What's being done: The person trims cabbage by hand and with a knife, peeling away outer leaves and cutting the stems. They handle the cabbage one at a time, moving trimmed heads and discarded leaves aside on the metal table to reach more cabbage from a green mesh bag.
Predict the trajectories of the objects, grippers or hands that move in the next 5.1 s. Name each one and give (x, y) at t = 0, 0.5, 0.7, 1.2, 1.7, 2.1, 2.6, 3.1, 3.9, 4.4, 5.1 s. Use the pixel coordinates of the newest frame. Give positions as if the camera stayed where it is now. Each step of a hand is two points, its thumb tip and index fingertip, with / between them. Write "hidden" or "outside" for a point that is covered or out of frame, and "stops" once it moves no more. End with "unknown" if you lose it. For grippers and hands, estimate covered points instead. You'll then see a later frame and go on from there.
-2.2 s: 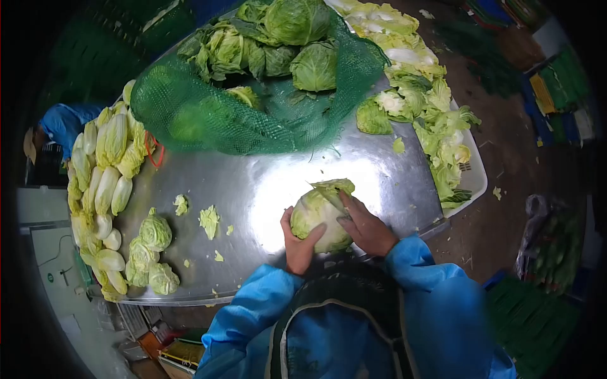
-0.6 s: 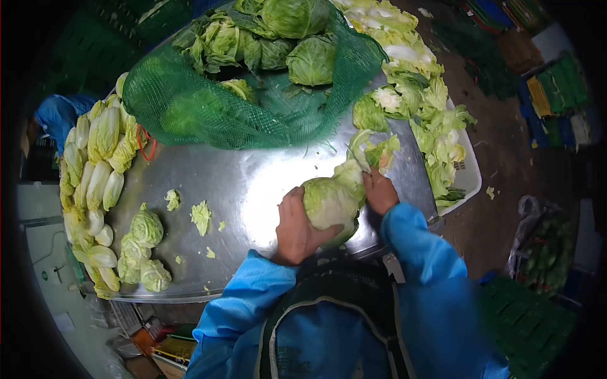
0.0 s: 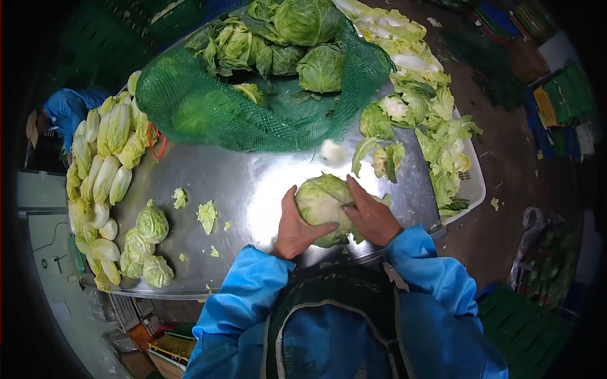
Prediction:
pale green cabbage: (325, 208) (330, 201) (327, 211) (328, 200) (335, 204) (329, 208) (329, 216) (342, 225) (331, 219) (333, 220) (319, 229)
small knife: (365, 163) (365, 158) (364, 156) hidden hidden hidden (340, 209) hidden hidden (346, 184) (344, 197)
left hand: (333, 226)/(293, 187) (342, 218)/(313, 182) (329, 230)/(305, 190) (338, 222)/(307, 175) (337, 218)/(307, 193) (336, 220)/(296, 191) (341, 243)/(305, 194) (344, 249)/(322, 205) (342, 243)/(307, 203) (341, 245)/(308, 207) (330, 248)/(300, 210)
right hand: (345, 207)/(350, 175) (350, 181)/(354, 167) (373, 169)/(372, 170) (350, 192)/(352, 176) (356, 177)/(362, 172) (368, 209)/(371, 204) (354, 223)/(361, 201) (376, 188)/(376, 191) (351, 226)/(355, 199) (352, 200)/(355, 192) (328, 207)/(341, 194)

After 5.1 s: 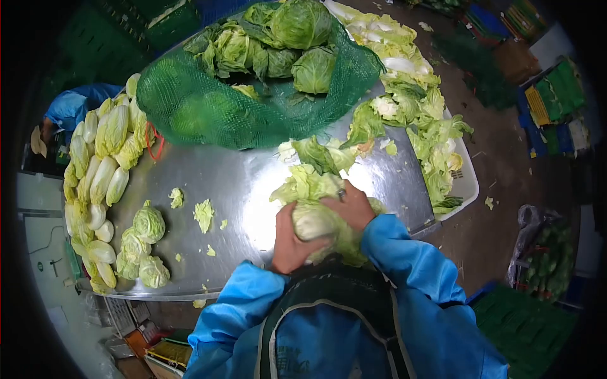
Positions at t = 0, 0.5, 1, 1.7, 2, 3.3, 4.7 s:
pale green cabbage: (315, 223) (305, 226) (303, 223) (309, 202) (318, 191) (318, 183) (294, 201)
small knife: (339, 191) (330, 198) (324, 193) (315, 186) (323, 176) (339, 163) (360, 153)
left hand: (326, 241)/(295, 204) (318, 240)/(291, 206) (282, 215)/(282, 201) (285, 191)/(314, 190) (295, 179)/(319, 182) (292, 174)/(313, 177) (283, 199)/(281, 182)
right hand: (323, 201)/(336, 189) (312, 213)/(331, 190) (377, 167)/(397, 150) (318, 217)/(326, 177) (327, 199)/(332, 170) (338, 178)/(339, 162) (352, 157)/(356, 156)

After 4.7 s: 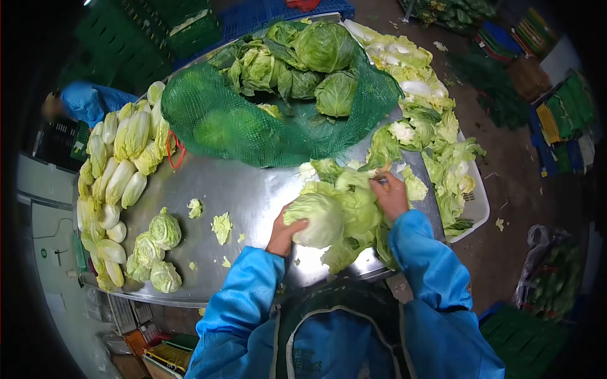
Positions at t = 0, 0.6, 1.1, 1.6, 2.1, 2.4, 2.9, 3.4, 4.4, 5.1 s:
pale green cabbage: (314, 220) (304, 217) (305, 219) (313, 245) (291, 254) (305, 261) (287, 251) (149, 218) (143, 208) (143, 208)
small knife: (377, 177) hidden hidden (410, 171) (317, 222) (325, 249) (333, 207) (338, 212) (442, 163) (382, 80)
small green cabbage: (337, 95) (337, 95) (337, 95) (337, 95) (337, 95) (337, 95) (337, 95) (337, 95) (337, 95) (346, 124)
large green cabbage: (324, 46) (324, 46) (324, 46) (324, 46) (324, 46) (324, 46) (324, 46) (324, 46) (324, 46) (344, 72)
bunch of loose cabbage leaves: (363, 204) (363, 204) (363, 204) (363, 204) (363, 204) (363, 204) (363, 204) (353, 204) (451, 152) (444, 159)
left hand: (304, 218)/(301, 201) (275, 217)/(307, 206) (293, 224)/(320, 216) (302, 236)/(328, 233) (309, 246)/(306, 222) (318, 251)/(327, 232) (268, 258)/(271, 223) (149, 224)/(134, 221) (257, 105)/(256, 89) (342, 136)/(320, 127)
right hand: (370, 180)/(374, 180) (315, 229)/(312, 204) (336, 245)/(347, 199) (394, 177)/(402, 161) (320, 261)/(313, 229) (337, 246)/(332, 231) (323, 245)/(321, 224) (334, 234)/(337, 236) (431, 171)/(434, 179) (377, 98)/(377, 93)

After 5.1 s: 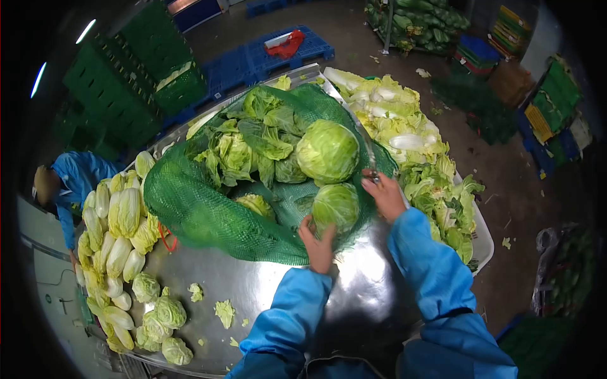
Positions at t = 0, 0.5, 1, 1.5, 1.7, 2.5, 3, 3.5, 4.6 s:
small knife: (370, 159) (364, 240) hidden hidden hidden (423, 283) (394, 322) hidden (354, 291)
small green cabbage: (336, 208) (338, 237) (345, 239) (351, 300) (341, 308) (359, 309) (364, 310) (366, 306) (330, 316)
large green cabbage: (328, 152) (323, 181) stops
left hand: (333, 226)/(309, 216) (351, 280)/(322, 252) (362, 251)/(338, 229) (356, 312)/(340, 282) (348, 329)/(327, 296) (357, 323)/(348, 299) (361, 330)/(354, 300) (366, 329)/(357, 297) (327, 324)/(303, 308)
right hand: (366, 184)/(365, 175) (352, 264)/(351, 241) (367, 231)/(367, 219) (389, 274)/(379, 275) (384, 270)/(380, 273) (414, 298)/(413, 297) (390, 332)/(399, 327) (388, 326)/(395, 321) (358, 318)/(362, 299)

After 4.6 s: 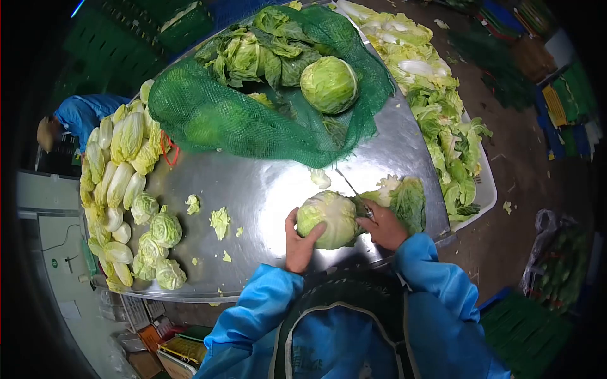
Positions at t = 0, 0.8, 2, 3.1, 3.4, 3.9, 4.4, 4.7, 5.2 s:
small knife: (354, 191) (352, 187) (371, 178) (350, 199) (398, 170) (366, 178) hidden hidden hidden
small green cabbage: (327, 220) (321, 232) (340, 226) (347, 208) (347, 217) (347, 202) (361, 199) (349, 206) (362, 215)
left hand: (323, 225)/(299, 209) (324, 241)/(297, 217) (350, 245)/(318, 207) (359, 223)/(326, 193) (353, 238)/(328, 197) (354, 220)/(318, 187) (369, 218)/(335, 183) (356, 225)/(326, 189) (368, 235)/(338, 193)
right hand: (356, 221)/(363, 204) (358, 205)/(358, 198) (378, 197)/(380, 189) (364, 213)/(371, 192) (403, 186)/(397, 191) (361, 201)/(369, 185) (390, 180)/(387, 178) (389, 204)/(388, 204) (375, 211)/(382, 189)

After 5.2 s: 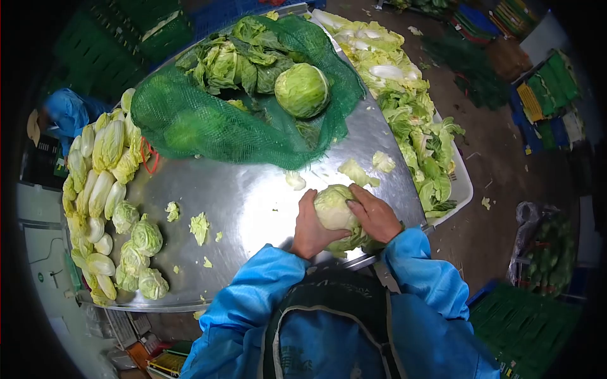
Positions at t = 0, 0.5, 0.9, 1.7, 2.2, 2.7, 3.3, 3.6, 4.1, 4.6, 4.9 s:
small knife: hidden (337, 206) (342, 191) (329, 206) (364, 178) (325, 190) (319, 190) (346, 175) (330, 193) (315, 210) (331, 174)
small green cabbage: (337, 210) (336, 207) (340, 199) (326, 208) (309, 214) (316, 204) (324, 211) (330, 208) (311, 217) (301, 218) (296, 217)
left hand: (344, 230)/(312, 191) (346, 228)/(320, 193) (351, 220)/(326, 186) (330, 229)/(312, 190) (309, 238)/(300, 192) (329, 225)/(298, 184) (338, 231)/(312, 190) (338, 229)/(317, 188) (320, 240)/(298, 199) (313, 240)/(285, 200) (303, 238)/(279, 197)
right hand: (349, 205)/(354, 184) (353, 220)/(357, 192) (358, 204)/(363, 189) (332, 224)/(354, 192) (354, 200)/(358, 190) (324, 221)/(343, 192) (325, 211)/(333, 194) (338, 189)/(344, 188) (344, 187)/(344, 197) (301, 223)/(315, 198) (323, 195)/(328, 196)

